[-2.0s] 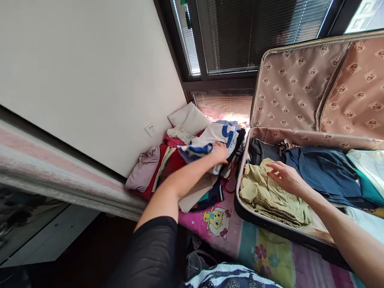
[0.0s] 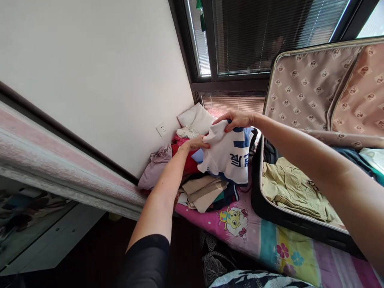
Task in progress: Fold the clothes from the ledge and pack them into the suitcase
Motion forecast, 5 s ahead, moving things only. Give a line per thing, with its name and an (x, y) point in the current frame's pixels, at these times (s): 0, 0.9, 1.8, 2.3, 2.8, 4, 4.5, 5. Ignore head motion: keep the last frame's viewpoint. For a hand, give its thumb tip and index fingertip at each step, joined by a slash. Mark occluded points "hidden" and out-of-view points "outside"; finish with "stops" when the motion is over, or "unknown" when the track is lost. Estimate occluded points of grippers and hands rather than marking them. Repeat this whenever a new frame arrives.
white jersey with blue lettering: (227, 152) (364, 186) outside outside (364, 150) (342, 163) (343, 168) (343, 168)
periwinkle blue garment: (198, 156) (198, 156) (198, 156) (198, 156) (198, 156) (198, 156) (227, 142) (226, 146)
left hand: (211, 148)/(214, 143) (305, 144)/(294, 139) (318, 122)/(318, 125) (335, 148)/(334, 143) (323, 129)/(326, 127) (300, 162)/(304, 154) (238, 153)/(228, 140) unknown
right hand: (224, 134)/(212, 128) outside/(351, 148) outside outside outside (327, 190)/(323, 176) (293, 179)/(286, 168) (230, 149)/(234, 148)

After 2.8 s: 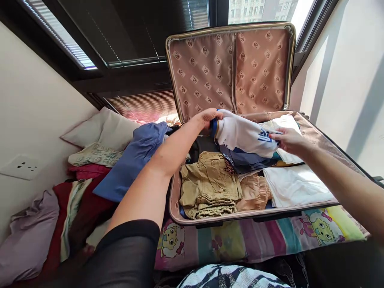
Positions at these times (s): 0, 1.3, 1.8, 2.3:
white jersey with blue lettering: (246, 134) (242, 146) (236, 157) (236, 157)
periwinkle blue garment: (133, 158) (133, 158) (129, 161) (120, 172)
left hand: (223, 119)/(225, 116) (215, 155)/(218, 146) (158, 166)/(144, 153) unknown
right hand: (264, 137)/(269, 135) (242, 171)/(239, 158) (209, 177)/(204, 167) (140, 167)/(147, 163)

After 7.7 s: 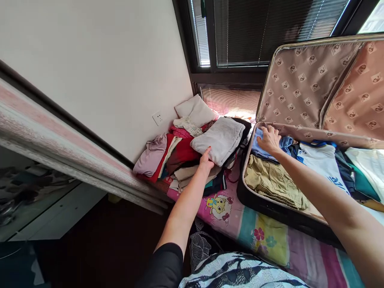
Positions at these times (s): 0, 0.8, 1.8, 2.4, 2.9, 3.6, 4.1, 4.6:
light grey folded garment: (218, 140) (219, 117) (306, 137) (286, 183) (315, 148) (289, 186) (273, 188) (278, 188)
left hand: (212, 147)/(210, 147) (216, 111)/(214, 108) (278, 136)/(276, 133) (263, 166)/(264, 153) (272, 118)/(266, 106) (280, 182)/(279, 183) (256, 203)/(272, 180) (262, 177)/(268, 168)
right hand: (257, 137)/(260, 129) (228, 133)/(234, 114) (331, 129)/(334, 123) (306, 202)/(294, 198) (333, 154)/(325, 154) (289, 170)/(288, 171) (273, 202)/(268, 179) (279, 196)/(273, 181)

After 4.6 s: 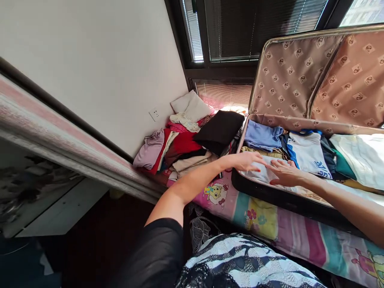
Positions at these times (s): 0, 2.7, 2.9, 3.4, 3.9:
black garment with elastic waistband: (220, 131) (238, 130) (250, 134) (381, 94) (266, 164)
left hand: (252, 163)/(258, 155) (218, 118)/(223, 109) (240, 118)/(243, 103) (315, 97)/(337, 74) (256, 160)/(262, 148)
right hand: (268, 179)/(263, 168) (271, 117)/(247, 123) (278, 118)/(254, 126) (345, 112)/(351, 100) unknown

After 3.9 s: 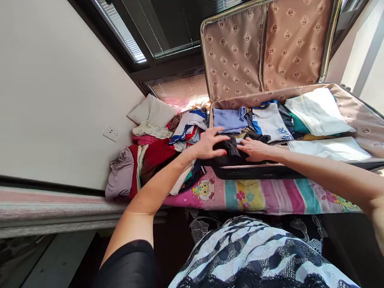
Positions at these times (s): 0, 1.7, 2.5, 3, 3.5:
black garment with elastic waistband: (231, 150) (249, 150) (244, 151) stops
left hand: (224, 148)/(227, 133) (226, 159)/(237, 139) (227, 153)/(236, 132) (224, 164)/(236, 148) (225, 159)/(236, 154)

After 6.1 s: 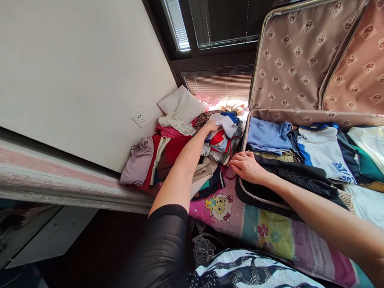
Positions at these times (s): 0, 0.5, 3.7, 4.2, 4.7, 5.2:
white garment with blue trim: (202, 123) (183, 120) (272, 138) stops
dark red garment: (175, 149) (175, 149) (175, 149) (179, 149) (160, 134) (177, 150)
right hand: (231, 165)/(229, 167) (232, 147)/(227, 144) (239, 156)/(235, 154) stops

